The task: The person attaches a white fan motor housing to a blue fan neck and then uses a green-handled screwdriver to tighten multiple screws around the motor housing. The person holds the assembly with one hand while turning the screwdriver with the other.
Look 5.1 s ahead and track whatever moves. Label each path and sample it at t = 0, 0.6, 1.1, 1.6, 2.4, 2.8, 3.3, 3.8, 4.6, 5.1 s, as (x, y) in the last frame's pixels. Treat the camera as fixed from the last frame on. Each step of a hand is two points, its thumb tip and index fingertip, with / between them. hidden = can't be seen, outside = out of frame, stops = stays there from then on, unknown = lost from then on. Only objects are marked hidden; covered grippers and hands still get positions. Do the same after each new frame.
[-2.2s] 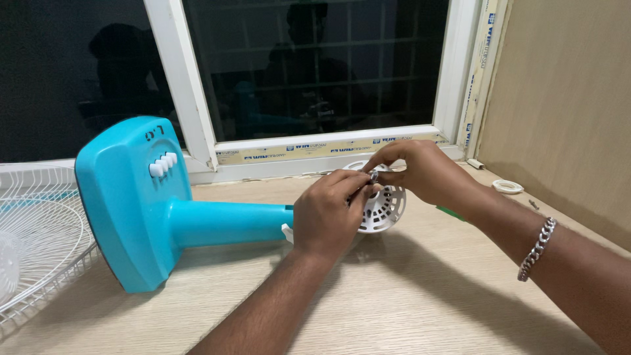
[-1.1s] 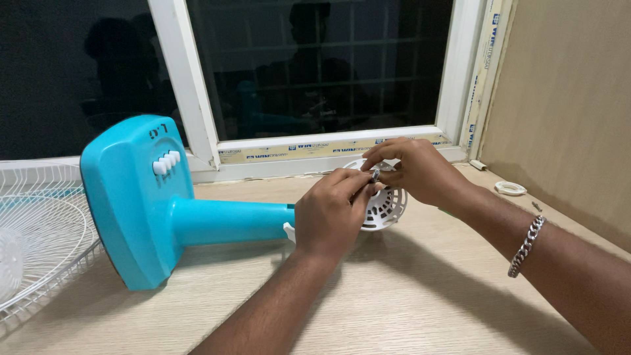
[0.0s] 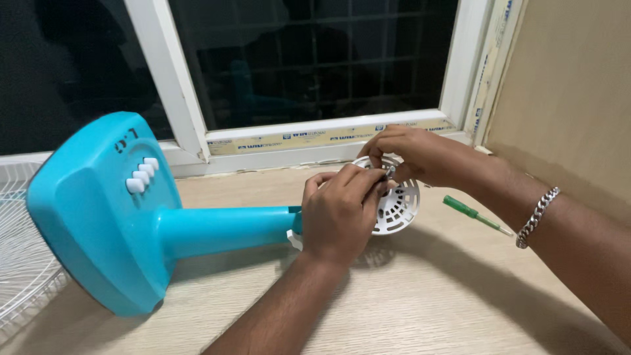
left hand: (385, 185)/(381, 175) (382, 186)/(379, 177) (387, 189)/(381, 179) (382, 188)/(379, 179) (388, 191)/(378, 176) (383, 202)/(405, 190) (400, 208)/(412, 183) (386, 197)/(411, 181) (385, 202)/(408, 184) (395, 205)/(409, 188)
right hand: (387, 182)/(376, 170) (377, 172)/(369, 164) (404, 144)/(400, 145) (400, 185)/(418, 188) (402, 181)/(406, 190) (402, 180)/(424, 187) (401, 187)/(422, 194) (404, 187)/(418, 196) (403, 186)/(422, 199) (443, 142)/(427, 155)

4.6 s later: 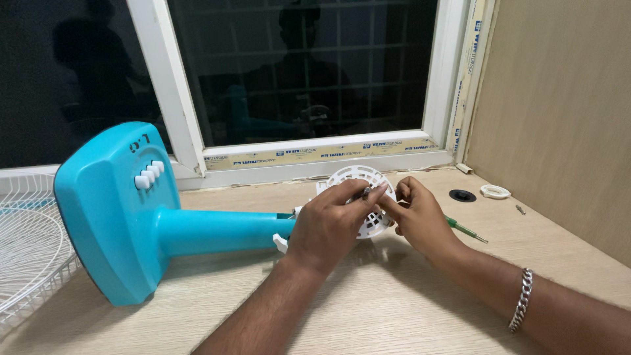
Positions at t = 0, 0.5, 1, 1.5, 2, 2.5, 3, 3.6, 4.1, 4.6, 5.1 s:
small metal screw: hidden (407, 152) (371, 166) (360, 172) hidden hidden hidden hidden hidden hidden hidden
right hand: (381, 193)/(398, 204) (414, 153)/(400, 165) (380, 171)/(374, 164) (369, 176)/(363, 168) (373, 188)/(362, 176) (371, 183)/(359, 176) (371, 182)/(358, 176) (371, 182)/(361, 175) (369, 190)/(360, 179) stops

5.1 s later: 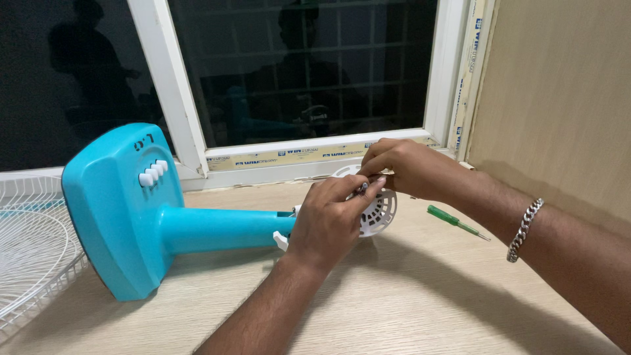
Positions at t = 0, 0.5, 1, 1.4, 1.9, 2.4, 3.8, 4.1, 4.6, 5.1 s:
green-handled screwdriver: (457, 222) (457, 222) (457, 222) (457, 222) (457, 221) (435, 151) (411, 186) (410, 185) (450, 152) (439, 183)
left hand: (360, 202)/(381, 183) (358, 203)/(380, 185) (360, 203)/(380, 185) (371, 193)/(359, 179) (367, 194)/(361, 183) (368, 193)/(360, 185) (363, 194)/(360, 182) (365, 194)/(360, 182) (368, 193)/(362, 184) (373, 194)/(366, 185)
right hand: (372, 186)/(360, 177) (372, 187)/(359, 171) (369, 189)/(360, 171) (399, 147)/(408, 147) (432, 220)/(439, 205) (425, 141)/(415, 154) (379, 196)/(391, 195) (378, 198)/(394, 195) (431, 152)/(434, 168) (434, 195)/(425, 191)

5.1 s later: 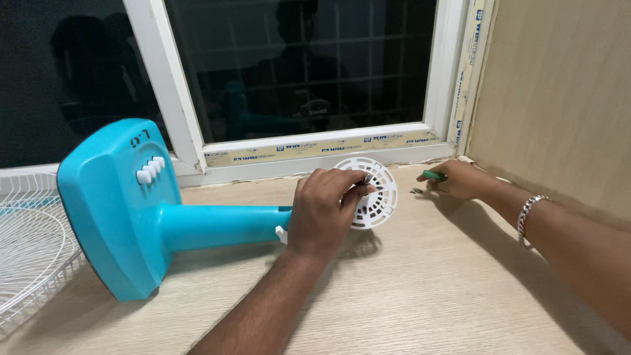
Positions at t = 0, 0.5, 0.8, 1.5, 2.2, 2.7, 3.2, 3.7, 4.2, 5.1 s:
green-handled screwdriver: (437, 177) (437, 181) (440, 160) (418, 194) (393, 215) (392, 221) (392, 219) (386, 219) (383, 217) (390, 221)
small metal screw: hidden (428, 189) (418, 168) (382, 205) hidden hidden hidden hidden hidden hidden
right hand: (432, 189)/(423, 185) (437, 187)/(429, 184) (425, 168)/(421, 174) (394, 207)/(387, 197) (377, 217)/(370, 204) (376, 226)/(370, 208) (373, 225)/(367, 207) (372, 228)/(364, 206) (376, 226)/(368, 200) (376, 223)/(373, 207)

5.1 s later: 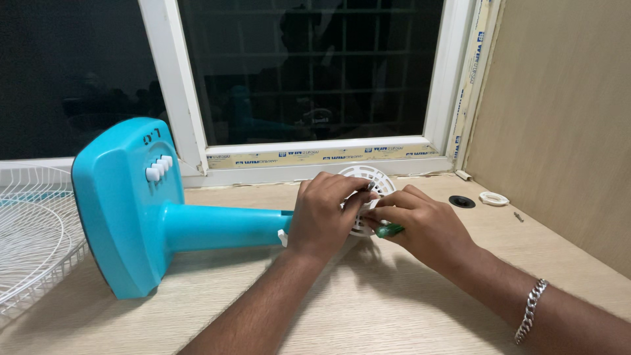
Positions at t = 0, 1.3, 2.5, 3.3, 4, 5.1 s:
green-handled screwdriver: (391, 230) (394, 223) (392, 226) (391, 226) (442, 173) (395, 170)
left hand: (369, 196)/(366, 188) (370, 197)/(367, 188) (367, 196)/(366, 188) (366, 196)/(366, 187) (370, 197)/(366, 189) (373, 201)/(351, 201)
right hand: (376, 232)/(374, 216) (375, 231)/(377, 217) (374, 234)/(373, 218) (376, 234)/(371, 209) (414, 172)/(409, 173) (385, 176)/(388, 168)

